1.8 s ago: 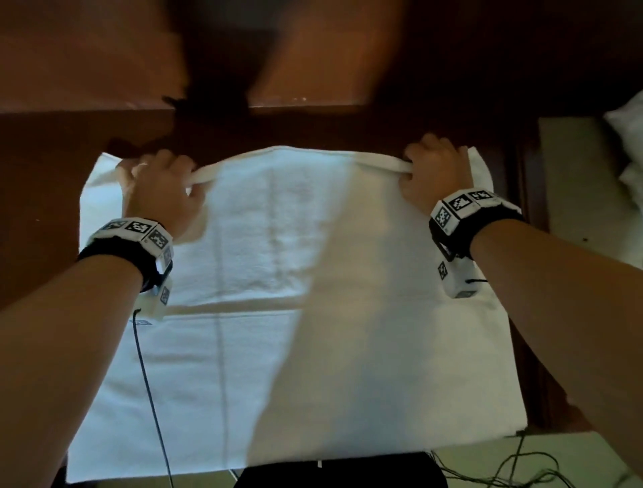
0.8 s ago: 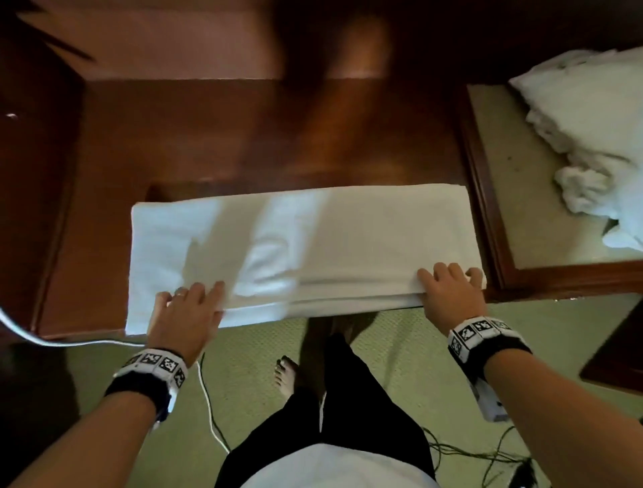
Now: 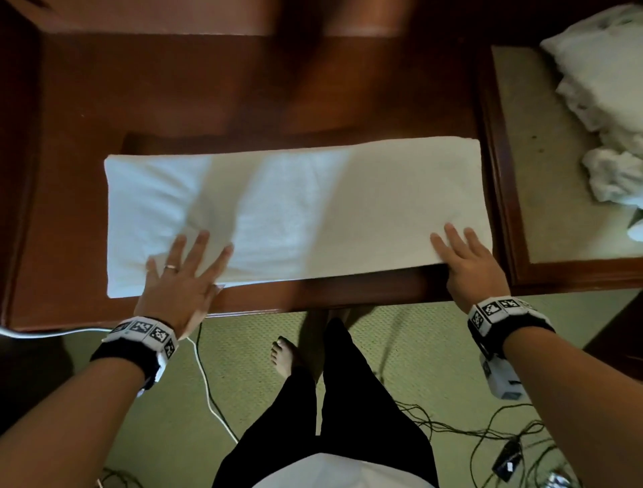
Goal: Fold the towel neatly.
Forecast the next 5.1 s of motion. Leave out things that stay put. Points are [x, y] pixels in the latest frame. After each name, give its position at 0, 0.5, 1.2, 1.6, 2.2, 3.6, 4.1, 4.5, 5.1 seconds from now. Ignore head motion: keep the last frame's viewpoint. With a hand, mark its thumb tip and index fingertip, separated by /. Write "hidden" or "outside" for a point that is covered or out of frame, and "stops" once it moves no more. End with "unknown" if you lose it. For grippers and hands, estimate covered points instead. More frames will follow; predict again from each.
white towel with gold hotel lettering: [299, 213] [304, 215] [293, 216] [288, 219] [293, 213] [389, 159] [397, 153] [396, 162] [396, 167]
left hand: [218, 282]/[224, 241] [144, 289]/[146, 266] [214, 243]/[180, 205] [282, 237]/[259, 204] [298, 226]/[282, 187] [319, 226]/[340, 197] [307, 207]/[319, 194] [326, 222]/[317, 217] [350, 176]/[345, 145]
right hand: [461, 281]/[434, 242] [370, 277]/[363, 254] [312, 241]/[312, 210] [404, 225]/[408, 193] [449, 205]/[457, 210] [407, 249]/[395, 231] [420, 263]/[418, 245] [411, 261]/[420, 263] [427, 206]/[440, 190]

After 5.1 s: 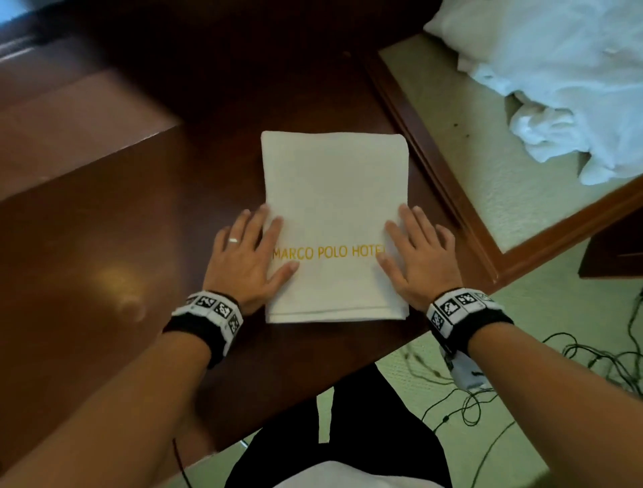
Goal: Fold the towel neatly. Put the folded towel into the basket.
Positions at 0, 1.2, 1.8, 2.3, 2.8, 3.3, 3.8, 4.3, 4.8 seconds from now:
white towel with gold hotel lettering: [337, 225] [343, 275] outside outside outside outside outside outside outside
left hand: [294, 260]/[277, 221] [308, 259]/[288, 260] outside outside outside outside outside outside outside
right hand: [383, 253]/[389, 224] [389, 273]/[408, 272] outside outside outside outside outside outside outside

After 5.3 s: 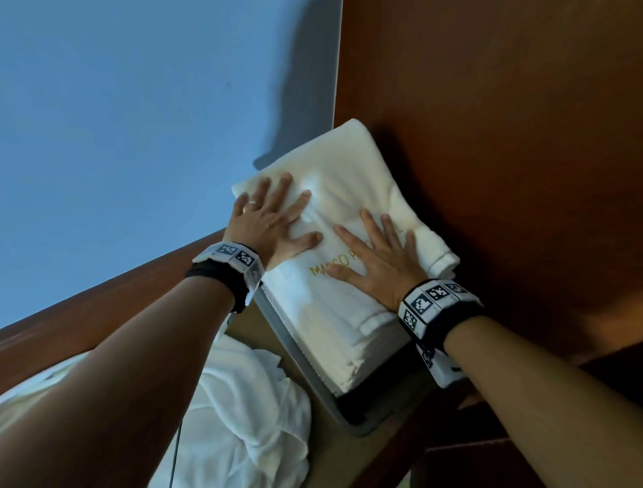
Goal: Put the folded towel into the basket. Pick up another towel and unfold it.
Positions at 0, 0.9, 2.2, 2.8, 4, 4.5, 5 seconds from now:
white towel with gold hotel lettering: [216, 418] [216, 418] outside hidden hidden hidden hidden
left hand: [318, 234]/[306, 189] outside/[4, 463] outside unknown
right hand: [329, 268]/[337, 226] [205, 411]/[224, 413] outside unknown

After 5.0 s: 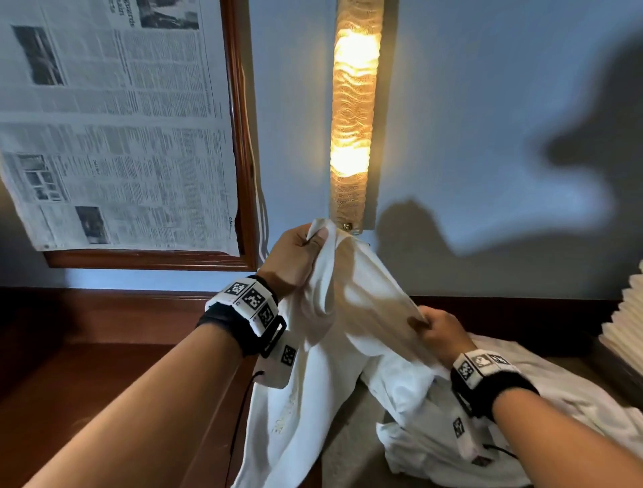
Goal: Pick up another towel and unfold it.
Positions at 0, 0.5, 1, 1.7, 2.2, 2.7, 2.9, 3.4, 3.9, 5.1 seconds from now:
white towel with gold hotel lettering: [332, 337] [291, 365] [222, 389] [154, 460] [182, 460] [240, 427] [227, 420] [59, 449] outside outside
left hand: [324, 228]/[329, 250] [303, 246]/[305, 274] [186, 257]/[194, 291] [180, 260]/[168, 302] [233, 284]/[214, 331] [247, 238]/[248, 283] [202, 235]/[208, 281] outside unknown
right hand: [409, 322]/[411, 333] [327, 263]/[328, 274] [320, 350]/[310, 359] [250, 368]/[274, 387] [272, 310]/[265, 325] [334, 423]/[336, 426] [332, 456]/[335, 475] [269, 356]/[265, 364] outside outside

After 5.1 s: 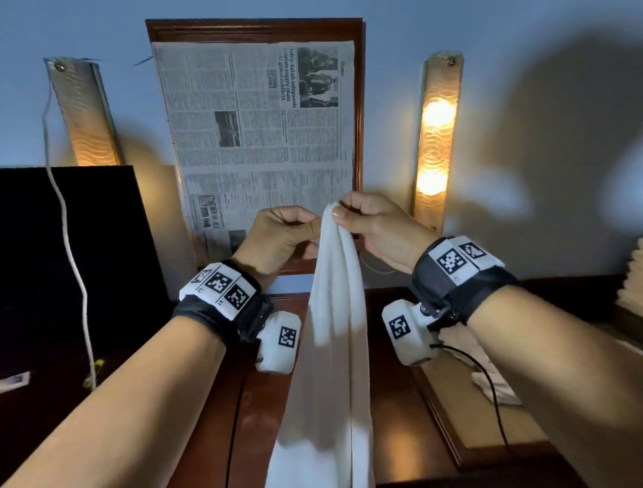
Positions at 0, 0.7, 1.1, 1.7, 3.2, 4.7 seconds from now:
white towel with gold hotel lettering: [330, 362] [386, 381] [386, 369] [383, 399] [382, 425] [411, 399]
left hand: [327, 224]/[325, 230] [372, 240]/[374, 248] [363, 242]/[377, 246] [315, 263]/[325, 270] [374, 283]/[367, 299] [402, 296]/[400, 304]
right hand: [330, 213]/[329, 220] [388, 256]/[376, 259] [399, 325]/[405, 336] [498, 421]/[495, 420] [415, 361]/[405, 343] [402, 322]/[417, 327]

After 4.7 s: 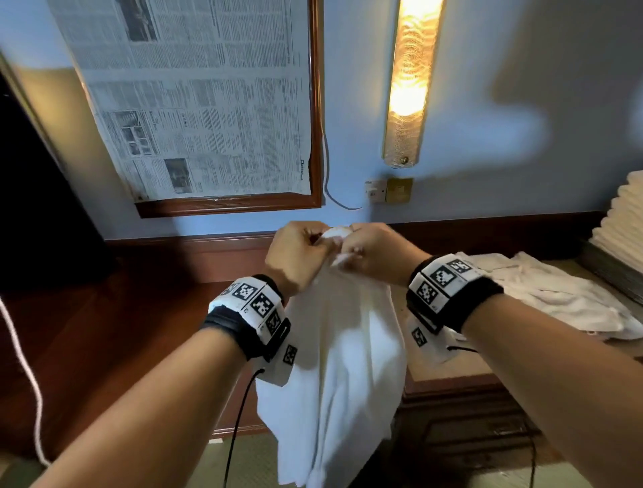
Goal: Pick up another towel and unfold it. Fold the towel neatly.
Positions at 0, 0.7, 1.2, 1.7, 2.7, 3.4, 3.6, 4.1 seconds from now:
white towel with gold hotel lettering: [337, 352] [360, 335] [335, 368] [279, 441] [262, 333] [278, 345] [276, 336] [274, 335]
left hand: [337, 236]/[336, 246] [285, 347]/[266, 365] [193, 322]/[198, 334] [112, 400]/[117, 402] [120, 279]/[122, 277] [240, 352]/[228, 336] [242, 331]/[231, 318] [242, 347]/[235, 331]
right hand: [335, 266]/[353, 272] [403, 213]/[407, 217] [399, 289]/[410, 298] [432, 387]/[436, 395] [385, 265]/[385, 260] [335, 345]/[345, 329] [331, 325]/[340, 310] [324, 338]/[335, 323]

